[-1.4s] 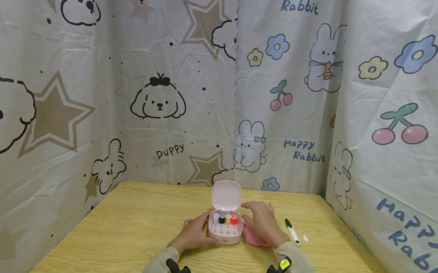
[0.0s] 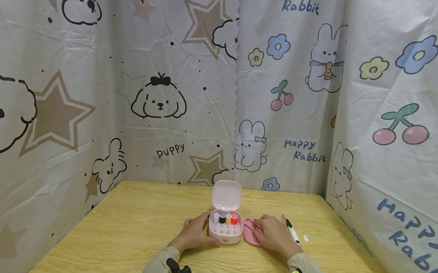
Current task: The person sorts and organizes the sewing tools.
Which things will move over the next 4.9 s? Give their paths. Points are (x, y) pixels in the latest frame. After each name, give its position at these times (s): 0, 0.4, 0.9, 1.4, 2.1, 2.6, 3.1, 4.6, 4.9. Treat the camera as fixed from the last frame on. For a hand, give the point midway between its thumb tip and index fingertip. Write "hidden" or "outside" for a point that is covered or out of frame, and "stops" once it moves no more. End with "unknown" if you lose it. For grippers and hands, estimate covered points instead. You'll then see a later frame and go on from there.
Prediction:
pink plastic insert tray: (255, 233) (255, 232) (256, 232) (257, 229) (256, 224) (247, 220) (232, 222) (221, 222) (221, 222)
right hand: (251, 225) (251, 228) (253, 227) (254, 224) (253, 219) (244, 217) (231, 217) (220, 218) (220, 218)

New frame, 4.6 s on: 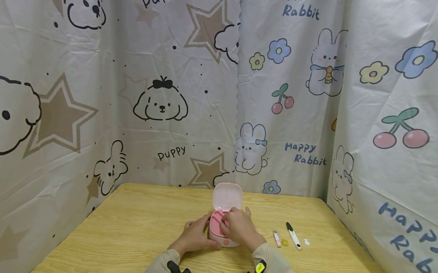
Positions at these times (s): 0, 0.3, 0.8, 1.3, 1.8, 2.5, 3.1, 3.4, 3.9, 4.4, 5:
right hand: (221, 220) (221, 220) (221, 221) (221, 222) (221, 222) (223, 220) (235, 216) (242, 216) (256, 221) (271, 228) (272, 231)

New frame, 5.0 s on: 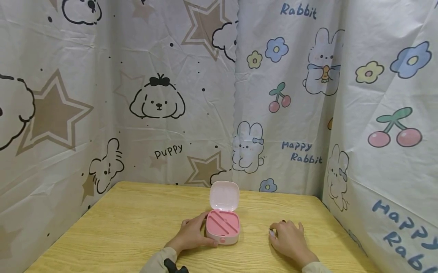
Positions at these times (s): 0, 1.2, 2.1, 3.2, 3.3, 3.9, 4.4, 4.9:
small pink and white seam ripper: (272, 234) (273, 232) (260, 226) (221, 221) (219, 221) stops
right hand: (268, 228) (267, 228) (253, 221) (218, 219) (217, 220) (212, 220) stops

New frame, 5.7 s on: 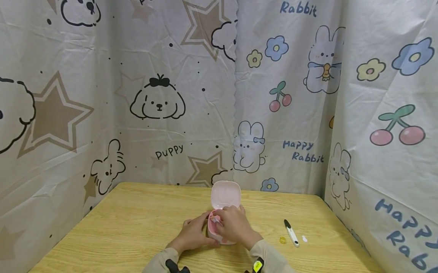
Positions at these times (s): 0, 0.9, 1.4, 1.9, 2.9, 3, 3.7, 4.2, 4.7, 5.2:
gold thimble ring: (283, 240) (283, 240) (283, 240) (283, 240) (283, 240) (283, 240) (282, 239) (281, 233) (275, 230) (266, 228)
right hand: (215, 217) (233, 212) (244, 212) (260, 215) (278, 235) (277, 236) (277, 237) (275, 230) (270, 227) (260, 225)

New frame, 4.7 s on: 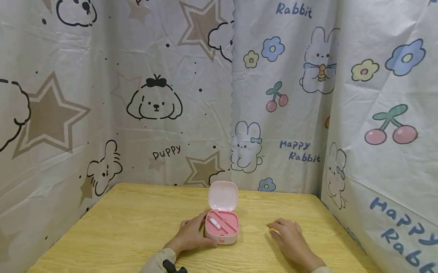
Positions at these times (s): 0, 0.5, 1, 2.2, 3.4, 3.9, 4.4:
gold thimble ring: (272, 229) (263, 227) (247, 227) (222, 230) stops
right hand: (267, 227) (257, 224) (241, 223) (219, 226) stops

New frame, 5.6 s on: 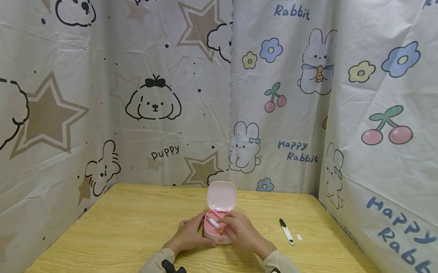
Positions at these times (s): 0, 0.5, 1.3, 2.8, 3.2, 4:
right hand: (220, 222) (227, 215) (240, 206) (266, 213) (275, 216) (279, 221)

